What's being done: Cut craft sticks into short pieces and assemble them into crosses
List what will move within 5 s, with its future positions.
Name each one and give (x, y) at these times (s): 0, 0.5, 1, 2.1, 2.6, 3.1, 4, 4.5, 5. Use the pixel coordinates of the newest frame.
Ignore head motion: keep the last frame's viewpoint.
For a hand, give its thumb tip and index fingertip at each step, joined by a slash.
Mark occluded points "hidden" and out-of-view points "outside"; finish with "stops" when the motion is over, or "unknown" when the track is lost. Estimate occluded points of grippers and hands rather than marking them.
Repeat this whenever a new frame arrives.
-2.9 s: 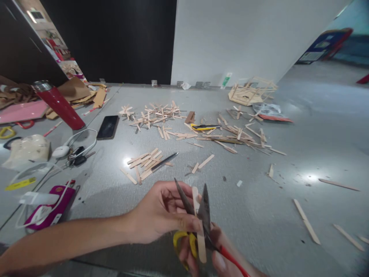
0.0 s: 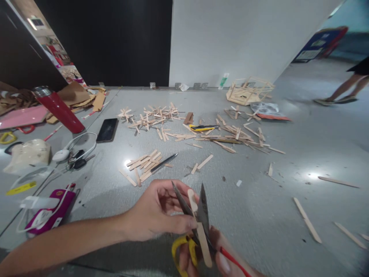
scissors with red and yellow handles: (208, 239) hidden hidden hidden hidden (203, 233) (197, 217) (197, 220) (194, 221)
wooden craft stick: (199, 228) (199, 225) (200, 221) (199, 221) (199, 221) (200, 221) (171, 180) (182, 200) (170, 215)
left hand: (204, 230)/(190, 207) (201, 242)/(192, 208) (203, 231)/(199, 214) (207, 221)/(193, 213) (210, 234)/(196, 213) (211, 230)/(195, 213) (171, 165)/(173, 171) (182, 181)/(179, 188) (182, 188)/(171, 179)

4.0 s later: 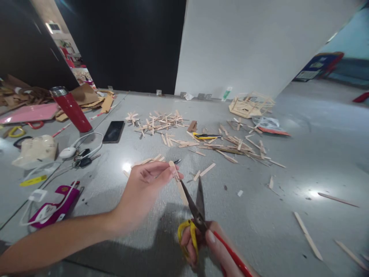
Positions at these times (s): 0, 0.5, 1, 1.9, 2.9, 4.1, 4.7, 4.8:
scissors with red and yellow handles: (201, 222) (200, 226) (197, 226) (198, 222) (222, 208) (218, 209) (223, 212) (222, 211)
wooden craft stick: (179, 183) (188, 203) (176, 217) (188, 206) (190, 228) (193, 219) (194, 218) (193, 210)
left hand: (180, 168)/(181, 175) (189, 185)/(185, 192) (188, 192)/(177, 183) (196, 203)/(184, 176) (193, 228)/(192, 235) (196, 227)/(195, 234) (201, 223)/(195, 225) (200, 215)/(193, 206)
right hand: (206, 231)/(187, 246) (206, 234)/(191, 245) (205, 243)/(187, 255) (200, 229)/(186, 244) (199, 207)/(202, 234) (196, 208)/(198, 231) (202, 208)/(199, 228) (208, 213)/(199, 224)

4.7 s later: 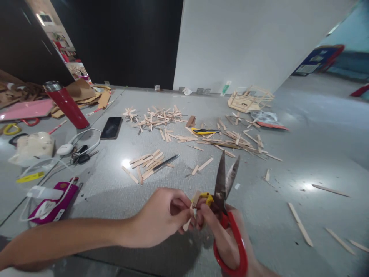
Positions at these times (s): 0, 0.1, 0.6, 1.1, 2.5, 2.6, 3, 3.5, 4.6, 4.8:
scissors with red and yellow handles: (220, 203) (219, 202) (202, 208) (199, 216) (202, 222) (201, 221) (198, 221) (199, 221) (204, 222) (203, 223)
wooden craft stick: (191, 210) (191, 203) (187, 194) (189, 201) (195, 207) (194, 206) (188, 200) (191, 207) (196, 205) (195, 206)
left hand: (198, 214)/(193, 217) (197, 207)/(191, 199) (194, 198)/(179, 166) (203, 211)/(190, 189) (208, 201)/(191, 206) (207, 199)/(189, 205) (200, 193)/(185, 191) (200, 194)/(193, 185) (199, 196)/(196, 178) (199, 192)/(196, 180)
right hand: (199, 200)/(196, 219) (205, 205)/(196, 216) (203, 223)/(191, 222) (206, 235)/(188, 239) (210, 243)/(192, 243) (211, 243)/(192, 246) (210, 240)/(189, 251) (214, 238)/(189, 251) (218, 222)/(184, 258) (218, 228)/(182, 254)

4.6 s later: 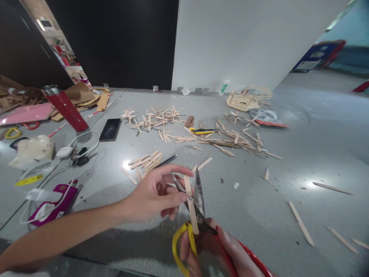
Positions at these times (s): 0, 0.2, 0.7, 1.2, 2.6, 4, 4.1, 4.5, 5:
scissors with red and yellow handles: (201, 222) (200, 223) (196, 223) (200, 221) (201, 223) (201, 216) (202, 214) (200, 212) (199, 211)
wooden craft stick: (191, 205) (191, 206) (186, 210) (194, 211) (195, 211) (193, 204) (196, 201) (191, 201) (193, 200)
left hand: (194, 196)/(193, 178) (194, 192)/(192, 180) (191, 189)/(190, 180) (197, 196)/(195, 181) (199, 202)/(192, 185) (198, 198)/(186, 186) (203, 210)/(184, 196) (194, 207)/(186, 224) (193, 207)/(187, 224)
right hand: (215, 222)/(182, 259) (215, 228)/(179, 254) (211, 236)/(180, 250) (210, 235)/(183, 243) (204, 235)/(190, 244) (207, 226)/(191, 241) (207, 224)/(191, 238) (205, 228)/(188, 232) (204, 220)/(186, 234)

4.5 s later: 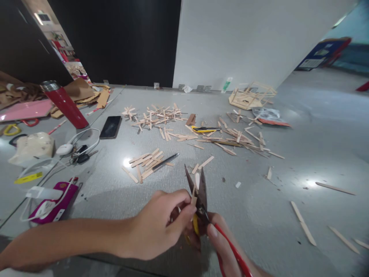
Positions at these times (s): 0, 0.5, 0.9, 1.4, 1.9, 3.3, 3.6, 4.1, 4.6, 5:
wooden craft stick: (194, 200) (195, 199) (194, 200) (194, 200) (194, 200) (192, 200) (191, 199) (190, 197) (190, 196) (185, 185)
left hand: (196, 207)/(189, 224) (195, 206)/(189, 224) (195, 208)/(188, 225) (197, 209)/(185, 229) (195, 207)/(183, 226) (195, 205)/(185, 223) (194, 201)/(182, 223) (191, 201)/(178, 220) (192, 200)/(179, 221) (188, 186)/(179, 208)
right hand: (208, 228)/(190, 231) (207, 220)/(188, 234) (207, 233)/(193, 232) (203, 234)/(195, 236) (205, 228)/(193, 237) (200, 222)/(199, 239) (203, 227)/(195, 240) (198, 216)/(192, 239) (197, 215)/(193, 242) (198, 212)/(188, 243)

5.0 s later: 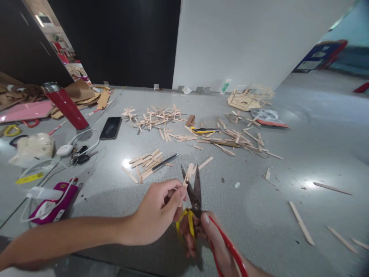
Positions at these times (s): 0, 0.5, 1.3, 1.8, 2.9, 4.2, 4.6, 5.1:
scissors with red and yellow handles: (197, 209) (234, 199) (231, 197) (224, 196) (216, 194) (225, 183) (207, 195) (200, 213)
wooden craft stick: (184, 185) (190, 196) (190, 200) (188, 201) (186, 199) (181, 205) (185, 203) (183, 191)
left hand: (188, 186)/(179, 207) (192, 198)/(180, 221) (189, 204)/(182, 221) (190, 206)/(191, 206) (190, 202)/(190, 205) (184, 192)/(182, 198) (185, 198)/(183, 209) (182, 184)/(170, 202)
right hand: (197, 212)/(188, 243) (200, 197)/(201, 191) (200, 194)/(200, 189) (193, 198)/(192, 195) (188, 198)/(189, 202) (195, 190)/(199, 195) (187, 203)/(188, 203) (198, 230)/(179, 227)

